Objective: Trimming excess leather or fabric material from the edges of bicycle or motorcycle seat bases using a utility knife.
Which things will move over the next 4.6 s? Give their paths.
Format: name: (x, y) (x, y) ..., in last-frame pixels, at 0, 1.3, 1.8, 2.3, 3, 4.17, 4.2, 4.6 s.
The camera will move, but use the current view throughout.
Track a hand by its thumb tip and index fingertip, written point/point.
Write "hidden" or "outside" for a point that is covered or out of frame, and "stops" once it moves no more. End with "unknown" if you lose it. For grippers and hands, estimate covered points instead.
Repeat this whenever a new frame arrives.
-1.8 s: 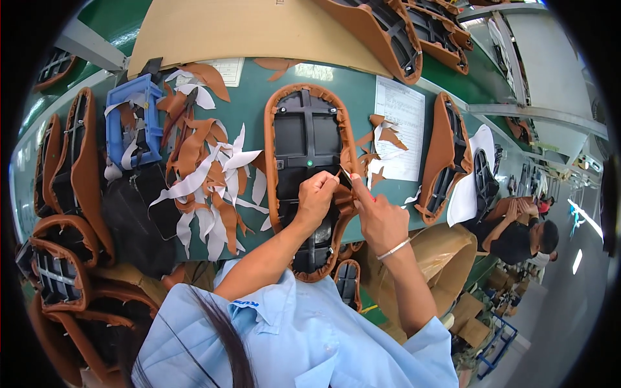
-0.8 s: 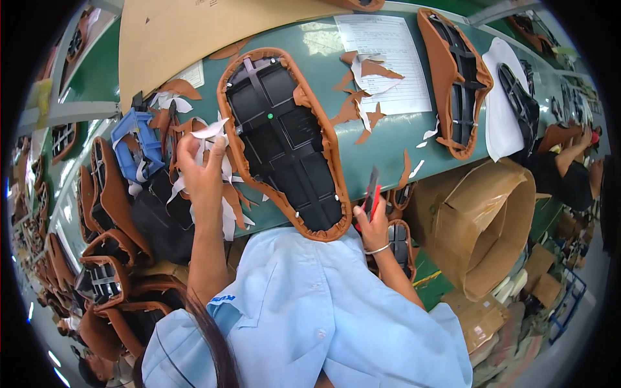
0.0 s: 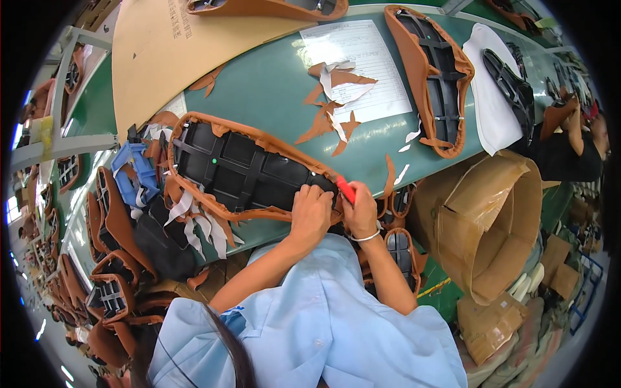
red utility knife: (345, 188) (333, 182) (368, 203) (350, 217) (341, 225) (303, 74) (320, 66) (317, 11)
brown leather seat base: (252, 170) (251, 169) (257, 172) (257, 172) (254, 173) (111, 97) (108, 94) (73, 128)
brown leather seat base: (267, 7) (267, 7) (267, 7) (267, 7) (267, 7) (267, 7) (267, 7) outside
left hand: (330, 202)/(332, 195) (336, 198)/(332, 197) (341, 196)/(337, 196) (339, 196)/(336, 198) (344, 199)/(339, 200) (138, 106)/(145, 114) (127, 106)/(134, 114) (167, 96)/(176, 97)
right hand: (343, 195)/(349, 182) (339, 195)/(344, 170) (370, 214)/(382, 190) (353, 237)/(360, 212) (327, 239)/(352, 221) (289, 95)/(302, 83) (303, 83)/(315, 73) (306, 25)/(316, 15)

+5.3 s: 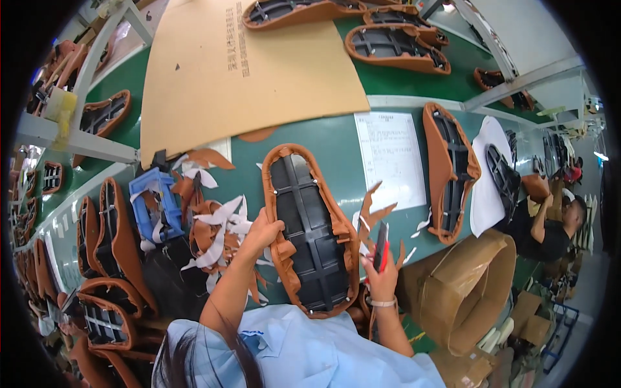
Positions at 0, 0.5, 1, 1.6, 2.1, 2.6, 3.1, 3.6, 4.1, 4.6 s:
red utility knife: (381, 248) (358, 217) (350, 230) (352, 256) (350, 282) (406, 267) (378, 249) (371, 240) (351, 229) (361, 256)
brown leather seat base: (310, 231) (301, 237) (285, 229) (264, 269) (309, 252) (352, 272) (340, 253) (315, 246) (301, 245) (297, 247)
brown and white leather offcut: hidden (336, 229) (338, 229) (336, 253) (247, 351) hidden hidden hidden hidden hidden
brown and white leather offcut: hidden hidden hidden hidden hidden hidden hidden (351, 241) (348, 244) (335, 240)
left hand: (282, 223)/(276, 213) (326, 209)/(327, 219) (323, 198)/(325, 208) (326, 241)/(328, 247) (176, 375)/(181, 366) (334, 231)/(339, 217) (300, 254)/(283, 245) (345, 225)/(338, 235) (339, 228)/(339, 234) (319, 222)/(326, 229)
right hand: (365, 258)/(377, 248) (362, 229)/(366, 205) (361, 241)/(357, 223) (354, 271)/(355, 251) (361, 299)/(357, 281) (387, 279)/(401, 261) (369, 256)/(374, 248) (374, 256)/(378, 232) (369, 248)/(359, 223) (377, 277)/(368, 254)

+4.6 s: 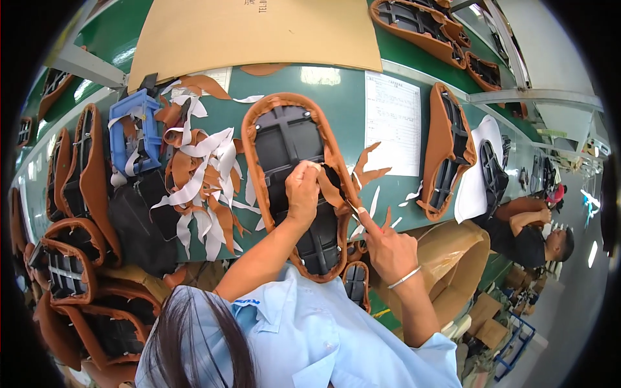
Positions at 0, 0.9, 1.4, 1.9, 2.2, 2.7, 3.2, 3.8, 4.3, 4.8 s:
red utility knife: (356, 212) (342, 219) (363, 226) (356, 188) (308, 114) (381, 43) (370, 93) (344, 244) (370, 230) (362, 220)
brown leather seat base: (300, 182) (336, 210) (290, 195) (274, 118) (212, 41) (103, 33) stops
brown leather seat base: (418, 30) (418, 30) (418, 30) (418, 30) (418, 30) (418, 30) (358, 59) (305, 186) (305, 194) (307, 188)
brown and white leather offcut: (330, 190) (341, 237) hidden hidden hidden hidden hidden hidden hidden hidden
left hand: (316, 169)/(322, 177) (359, 270)/(358, 268) (232, 247)/(225, 245) (241, 132)/(234, 125) (218, 87)/(223, 90) (260, 89)/(252, 73) (254, 94)/(244, 80) (271, 156)/(263, 139) (340, 204)/(333, 194) (339, 204)/(332, 209)
right hand: (370, 238)/(364, 210) (343, 231)/(349, 215) (352, 238)/(365, 217) (338, 205)/(352, 185) (295, 118)/(302, 115) (371, 46)/(385, 36) (358, 96)/(363, 93) (337, 251)/(343, 235) (362, 242)/(374, 225) (362, 234)/(371, 210)

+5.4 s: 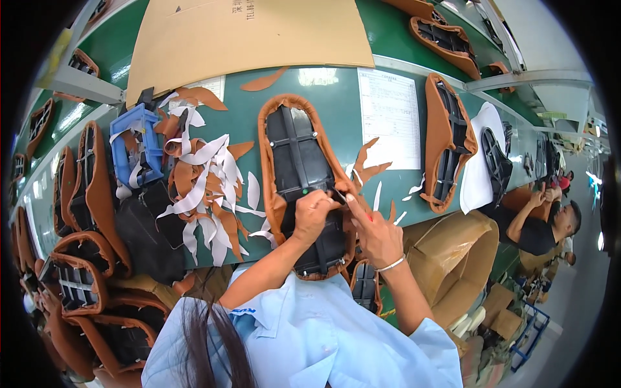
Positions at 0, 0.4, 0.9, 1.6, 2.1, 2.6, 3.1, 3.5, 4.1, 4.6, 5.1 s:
red utility knife: (347, 201) (356, 232) (359, 242) (371, 203) (379, 208) (362, 209) (347, 220) (356, 240) (310, 128) (280, 11) outside
brown leather seat base: (306, 189) (314, 192) (305, 187) (325, 186) (308, 191) (307, 193) (351, 217) (301, 191) (200, 51) (86, 57) (86, 57)
curved brown leather strip: (343, 211) (335, 222) (293, 121) (327, 82) stops
left hand: (330, 199)/(327, 206) (332, 223)/(318, 230) (360, 192)/(360, 162) (282, 187)/(266, 180) (345, 194)/(342, 198) (339, 200)/(337, 203) (358, 241)/(361, 234) (262, 195)/(255, 186) (193, 97)/(201, 97) (223, 79)/(209, 73) (230, 86)/(215, 75)
right hand: (359, 221)/(352, 197) (360, 247)/(361, 222) (343, 255)/(365, 234) (362, 210)/(369, 198) (374, 218)/(385, 196) (376, 232)/(369, 204) (353, 233)/(355, 213) (345, 258)/(351, 235) (293, 136)/(305, 124) (275, 22)/(281, 6) (285, 2)/(289, 2)

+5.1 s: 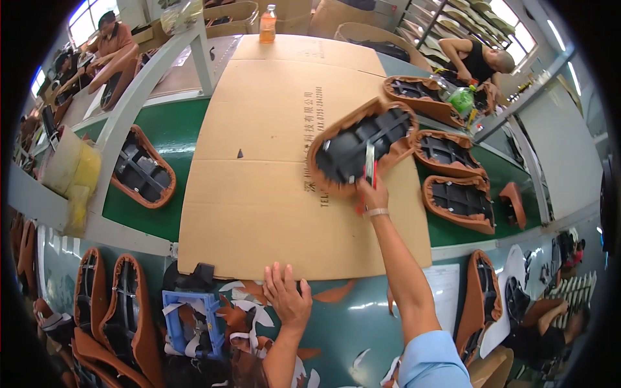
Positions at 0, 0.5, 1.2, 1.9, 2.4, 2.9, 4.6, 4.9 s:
red utility knife: (370, 170) outside (397, 341) (390, 360) (396, 384) outside outside outside
brown leather seat base: (362, 145) (361, 374) (366, 386) outside (368, 387) outside (370, 375) (363, 371)
long brown leather strip: hidden hidden hidden (384, 354) (385, 387) hidden (372, 374) (370, 368)
left hand: (302, 283)/(288, 267) (320, 312)/(306, 305) (362, 327)/(360, 324) (386, 339)/(386, 339) (387, 376)/(382, 374) outside outside/(404, 386) (406, 383)/(400, 382)
right hand: (361, 179)/(363, 177) outside (400, 349)/(407, 330) (397, 370)/(395, 352) outside/(404, 379) outside outside outside

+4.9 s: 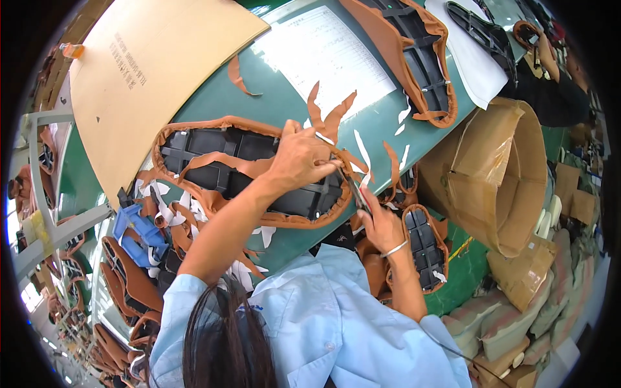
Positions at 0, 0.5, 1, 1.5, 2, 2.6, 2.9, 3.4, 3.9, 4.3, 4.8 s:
red utility knife: (358, 194) (380, 216) (404, 187) (354, 165) (336, 173) (311, 176) (324, 191) (328, 208) (377, 194) (361, 176) (386, 200)
brown leather seat base: (252, 173) (250, 175) (279, 174) (275, 186) (275, 191) (263, 195) (263, 196) (252, 217) (270, 191) (265, 169) (269, 172)
long brown leather strip: (243, 165) (260, 179) hidden hidden hidden hidden hidden hidden hidden hidden hidden
brown and white leather offcut: hidden hidden hidden hidden (321, 180) (308, 187) (303, 191) (312, 238) hidden hidden hidden
left hand: (334, 163)/(316, 164) (340, 236)/(322, 234) (263, 124)/(265, 90) (252, 212)/(236, 207) (310, 170)/(312, 179) (296, 183)/(302, 192) (286, 186)/(292, 196) (332, 261)/(324, 261) (332, 229)/(330, 225) (350, 190)/(349, 188) (359, 195)/(357, 196)
right hand: (361, 215)/(365, 187) (366, 217)/(373, 213) (383, 192)/(405, 173) (342, 177)/(344, 164) (348, 189)/(342, 162) (350, 207)/(318, 176) (357, 214)/(332, 186) (351, 215)/(336, 201) (365, 217)/(374, 190) (362, 191)/(368, 168) (391, 212)/(389, 188)

